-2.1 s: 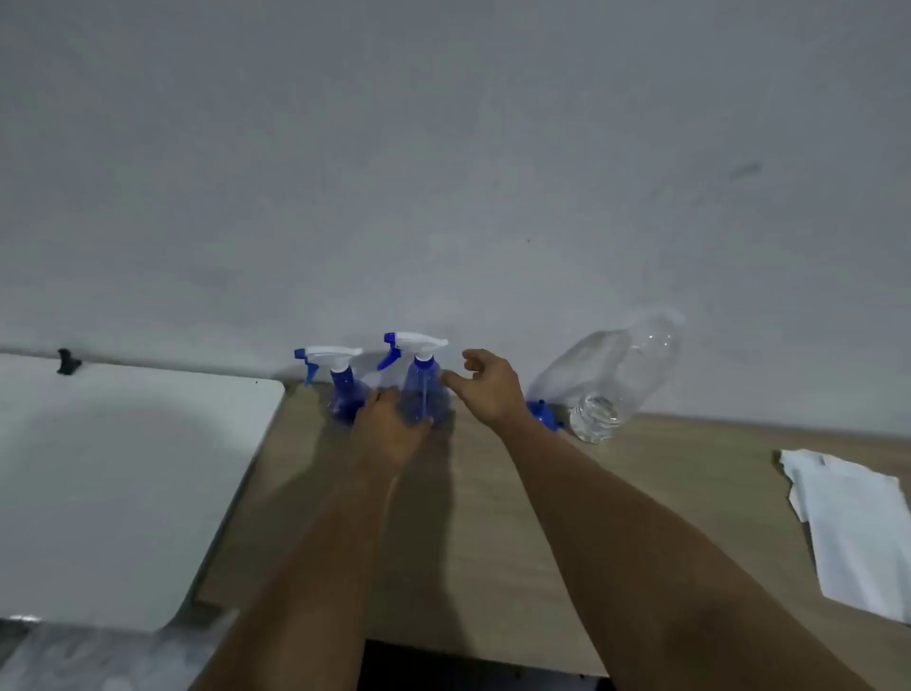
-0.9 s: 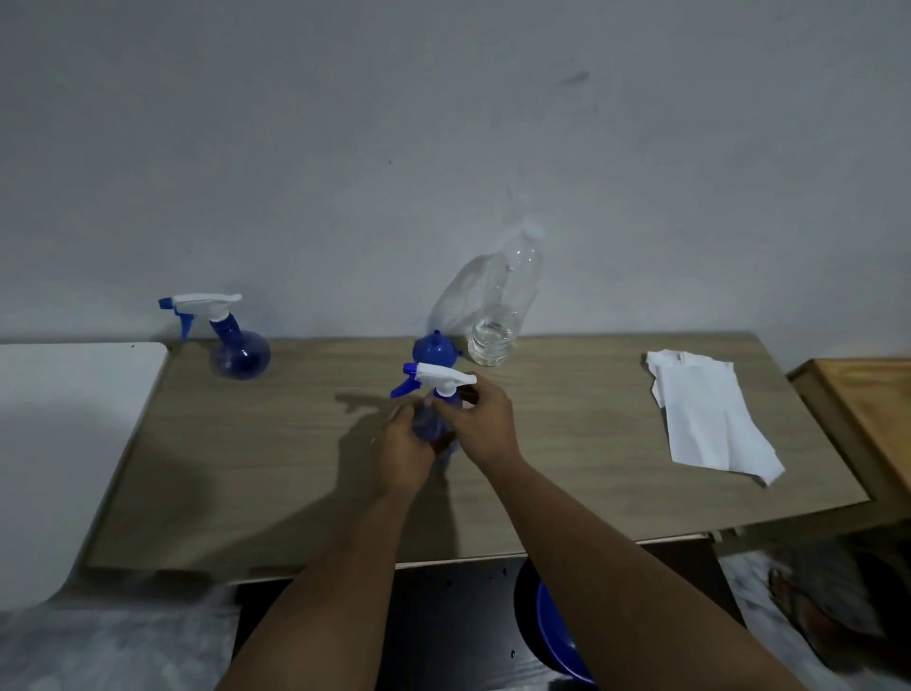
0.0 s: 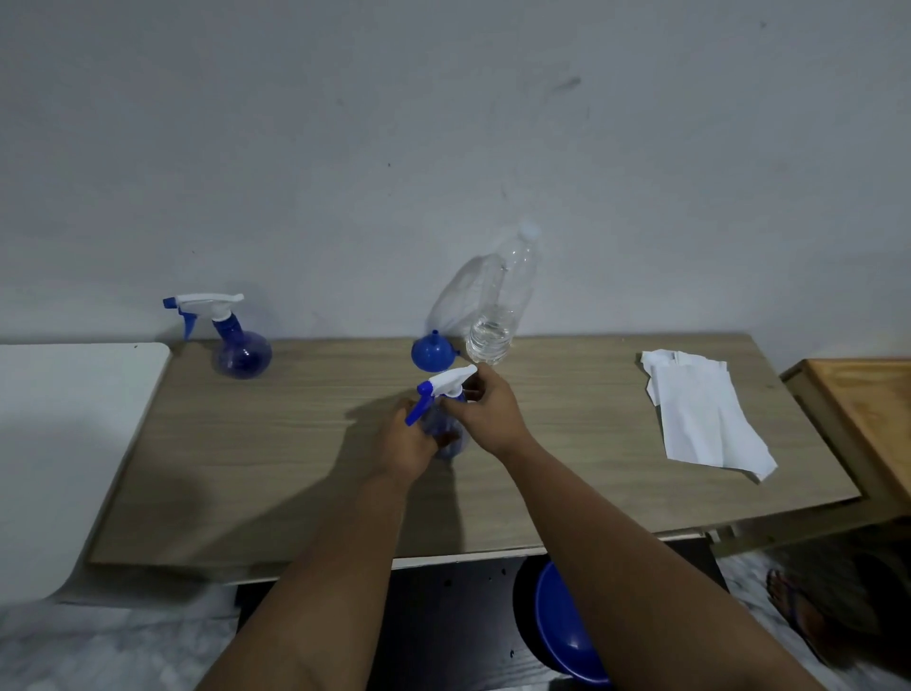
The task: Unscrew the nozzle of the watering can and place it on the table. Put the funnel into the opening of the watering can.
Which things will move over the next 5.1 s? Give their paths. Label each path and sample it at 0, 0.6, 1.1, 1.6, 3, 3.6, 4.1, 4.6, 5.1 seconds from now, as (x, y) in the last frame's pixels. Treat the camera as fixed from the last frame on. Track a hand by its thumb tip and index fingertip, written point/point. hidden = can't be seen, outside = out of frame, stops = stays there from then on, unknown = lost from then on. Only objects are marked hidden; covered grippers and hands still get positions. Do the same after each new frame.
translucent blue spray bottle body: (447, 435) (449, 438) (447, 434) (450, 426) (416, 415) (410, 415) (420, 415) (434, 416) (439, 420)
white and blue trigger spray nozzle: (444, 386) (447, 388) (460, 371) (513, 306) (488, 410) stops
blue plastic funnel: (433, 352) (433, 352) (433, 352) (433, 352) (422, 348) (428, 383) (425, 316) (433, 345) (444, 364)
left hand: (439, 432)/(431, 418) (440, 437)/(433, 420) (446, 431)/(440, 422) (458, 444)/(437, 426) (418, 428)/(403, 402) (417, 428)/(398, 404) (417, 431)/(411, 418) (437, 435)/(424, 418) (450, 427)/(433, 407)
right hand: (442, 405)/(448, 379) (444, 406)/(447, 382) (451, 385)/(450, 374) (509, 331)/(513, 344) (428, 363)/(436, 339) (432, 392)/(438, 361) (405, 319)/(437, 296) (427, 372)/(456, 330) (430, 401)/(462, 361)

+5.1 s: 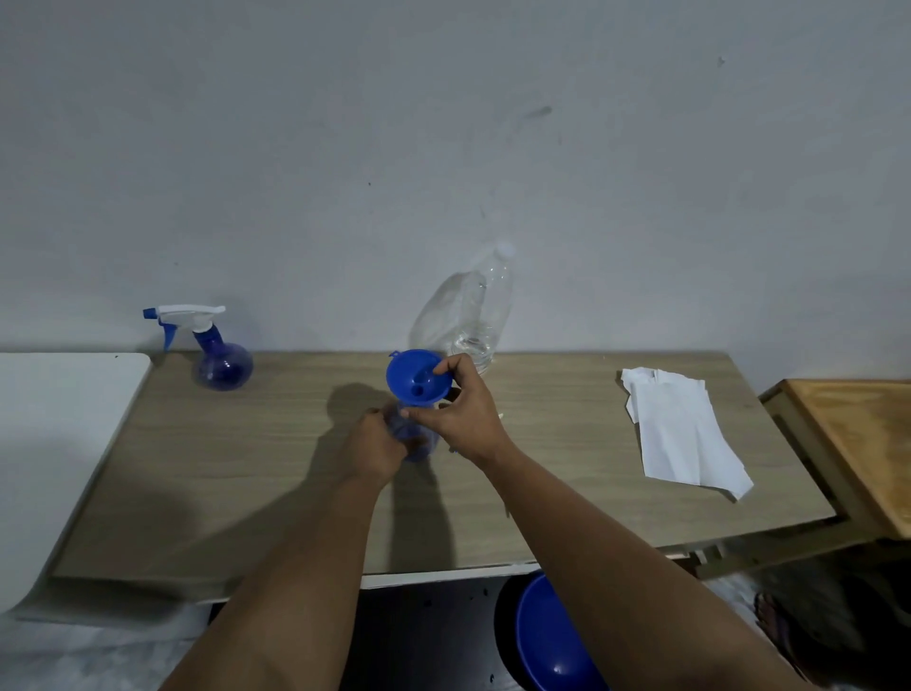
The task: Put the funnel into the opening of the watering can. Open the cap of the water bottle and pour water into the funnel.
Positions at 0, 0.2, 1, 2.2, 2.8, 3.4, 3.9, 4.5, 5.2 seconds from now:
clear plastic water bottle: (484, 311) (484, 311) (484, 311) (568, 382) (557, 403) stops
small white bottle cap: (504, 251) (504, 251) (504, 251) (605, 311) (602, 340) (595, 344) (610, 330) (578, 414) (553, 482)
left hand: (426, 442)/(410, 421) (423, 439)/(411, 420) (532, 393)/(488, 344) (595, 380)/(559, 343) (600, 405)/(557, 359) (594, 412)/(550, 366) (598, 415)/(553, 366) (609, 418)/(562, 370) (454, 475)/(435, 452)
right hand: (404, 415)/(437, 375) (408, 415)/(442, 373) (514, 287)/(533, 274) (587, 310)/(595, 302) (587, 342)/(602, 340) (584, 355)/(599, 345) (601, 338)/(605, 323) (589, 454)/(593, 464) (542, 446)/(592, 390)

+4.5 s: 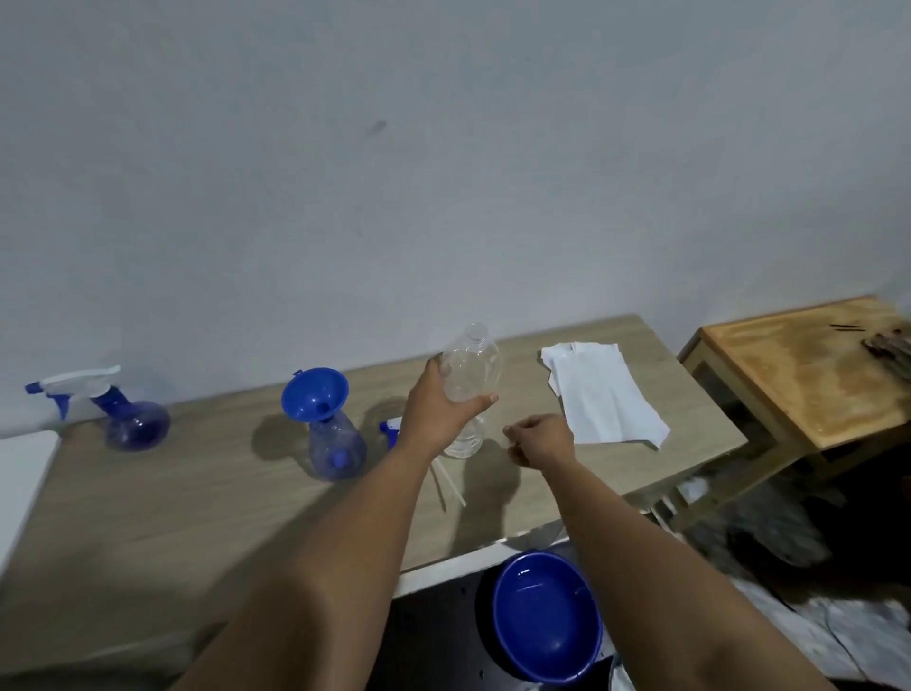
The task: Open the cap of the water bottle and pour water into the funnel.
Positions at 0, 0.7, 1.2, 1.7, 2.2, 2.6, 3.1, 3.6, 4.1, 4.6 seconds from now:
clear plastic water bottle: (468, 389) (467, 392) (458, 374) (407, 353) (423, 394) (421, 398) (428, 397) stops
small white bottle cap: (479, 399) (483, 468) stops
left hand: (498, 395)/(456, 359) (371, 481)/(350, 464) (350, 444)/(325, 425) (356, 436)/(341, 429) (349, 435)/(337, 425) (345, 435)/(327, 422) (344, 435)/(326, 415) (354, 435)/(336, 414) (352, 436)/(338, 422) (353, 436)/(340, 422)
right hand: (506, 434)/(511, 442) (447, 435)/(492, 373) (431, 372)/(471, 346) (376, 354)/(390, 285) (401, 408)/(389, 348) (400, 415)/(387, 355) (406, 411)/(395, 352) (417, 417)/(402, 362) stops

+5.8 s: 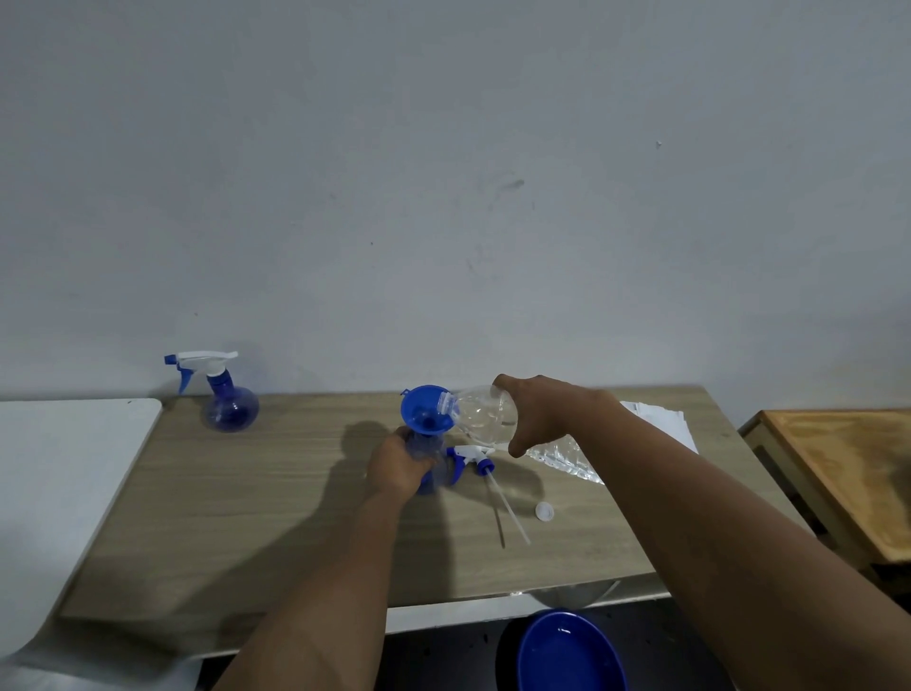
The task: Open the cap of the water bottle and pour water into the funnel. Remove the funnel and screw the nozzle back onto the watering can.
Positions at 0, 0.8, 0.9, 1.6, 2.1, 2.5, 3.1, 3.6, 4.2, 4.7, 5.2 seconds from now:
blue plastic funnel: (428, 410) (428, 410) (428, 410) (428, 410) (428, 410) (428, 410) (428, 410) (418, 418) (436, 360) (428, 406) (432, 414)
clear plastic water bottle: (527, 427) (527, 427) (527, 427) (542, 402) (523, 380) (528, 388) stops
left hand: (437, 452)/(424, 442) (436, 452)/(425, 444) (436, 452)/(425, 445) (432, 464)/(428, 447) (435, 465)/(426, 444) (435, 468)/(430, 447) (435, 473)/(427, 450) (427, 471)/(425, 456) (430, 469)/(425, 450) (419, 472)/(409, 442) (420, 467)/(409, 434)
right hand: (514, 451)/(495, 395) (514, 452)/(495, 395) (514, 452)/(495, 394) (516, 390)/(547, 347) (501, 381)/(541, 347) (501, 394)/(548, 361) (498, 440)/(505, 438) (399, 440)/(430, 411) (417, 362)/(442, 352) (414, 428)/(446, 414) (416, 438)/(444, 410)

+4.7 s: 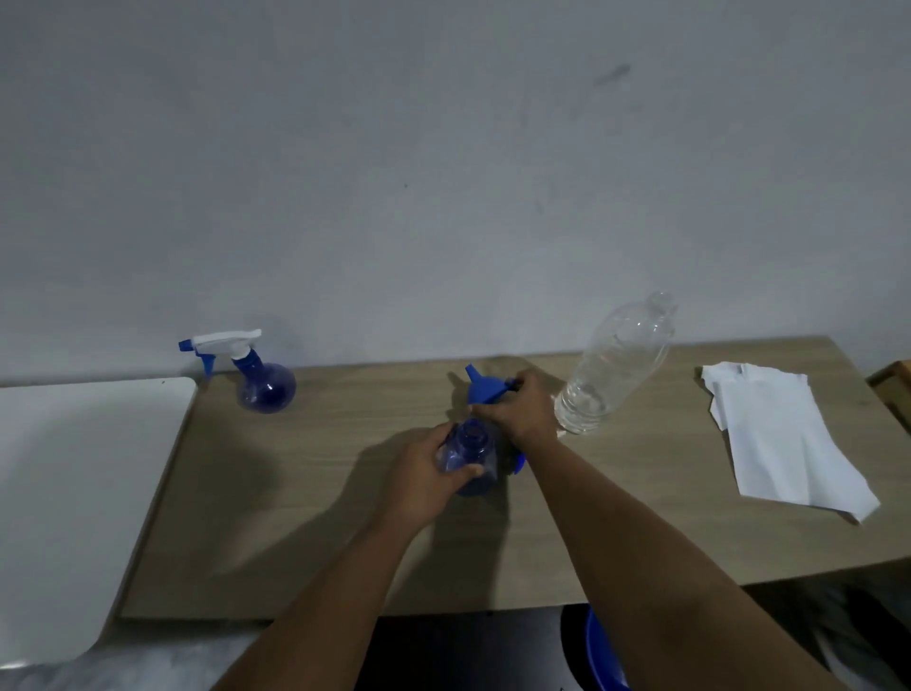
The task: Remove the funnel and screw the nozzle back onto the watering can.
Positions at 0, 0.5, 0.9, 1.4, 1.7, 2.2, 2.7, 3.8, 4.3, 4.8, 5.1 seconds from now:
translucent blue spray bottle body: (471, 457) (470, 458) (472, 463) (483, 483) (485, 488) (489, 495) (490, 499) (491, 508) stops
white and blue trigger spray nozzle: (518, 463) (518, 463) (518, 463) (541, 480) (553, 452) (539, 338) (503, 468) (499, 488) stops
blue plastic funnel: (487, 388) (491, 395) (493, 409) stops
left hand: (480, 473)/(466, 432) (482, 470)/(465, 423) (486, 476)/(469, 432) (490, 496)/(485, 457) (495, 500)/(485, 457) (494, 499)/(494, 472) (495, 501)/(484, 483) (484, 502)/(488, 482) (483, 500)/(486, 474) (488, 500)/(489, 468) (491, 503)/(487, 473)
right hand: (470, 411)/(508, 390) (473, 422)/(504, 386) (531, 437)/(538, 418) (547, 477)/(561, 465) (553, 452)/(560, 449) (494, 331)/(504, 320) (497, 462)/(492, 438) (486, 479)/(495, 452) stops

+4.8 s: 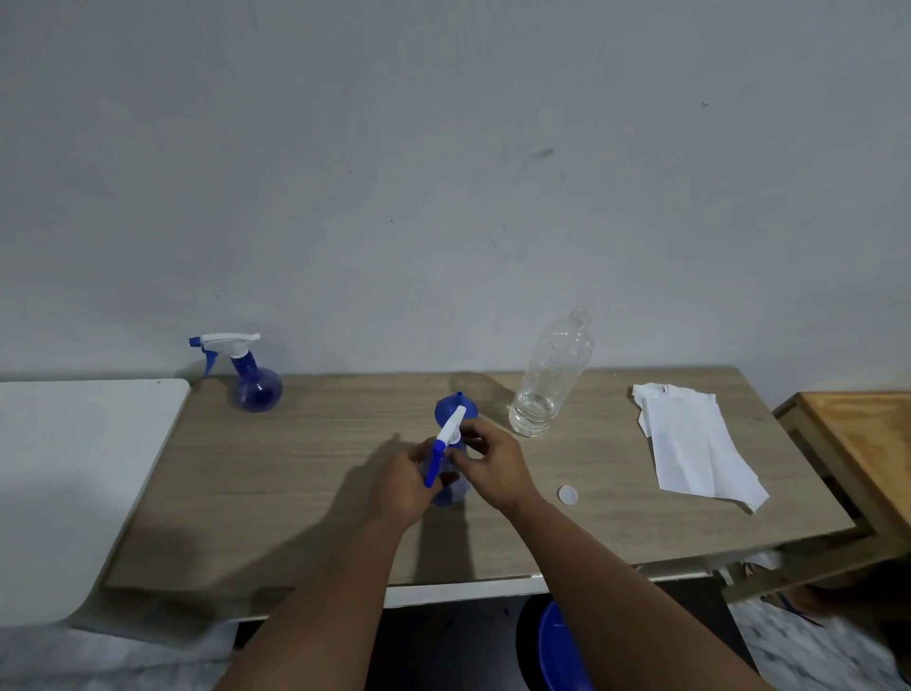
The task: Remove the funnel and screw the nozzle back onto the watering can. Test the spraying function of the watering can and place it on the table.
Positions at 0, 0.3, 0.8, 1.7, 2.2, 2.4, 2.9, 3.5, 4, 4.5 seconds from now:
translucent blue spray bottle body: (448, 482) (449, 484) (448, 483) (409, 438) (354, 387) (336, 384) (332, 455) (390, 609) stops
white and blue trigger spray nozzle: (447, 433) (448, 434) (446, 434) (375, 350) (333, 273) (308, 273) (282, 358) (319, 500) (319, 501) (312, 499)
left hand: (447, 477)/(448, 451) (449, 479)/(446, 454) (447, 480)/(445, 456) (407, 422)/(403, 397) (375, 381)/(351, 336) (343, 383)/(316, 339) (321, 467)/(302, 417) (245, 524)/(217, 494) (239, 517)/(209, 487) (242, 516)/(213, 488)
right hand: (450, 455)/(448, 434) (448, 455)/(452, 437) (451, 461)/(445, 438) (397, 387)/(392, 366) (298, 317)/(303, 295) (295, 308)/(278, 287) (275, 388)/(244, 370) (318, 531)/(320, 527) (311, 533)/(321, 530) (298, 530)/(296, 520)

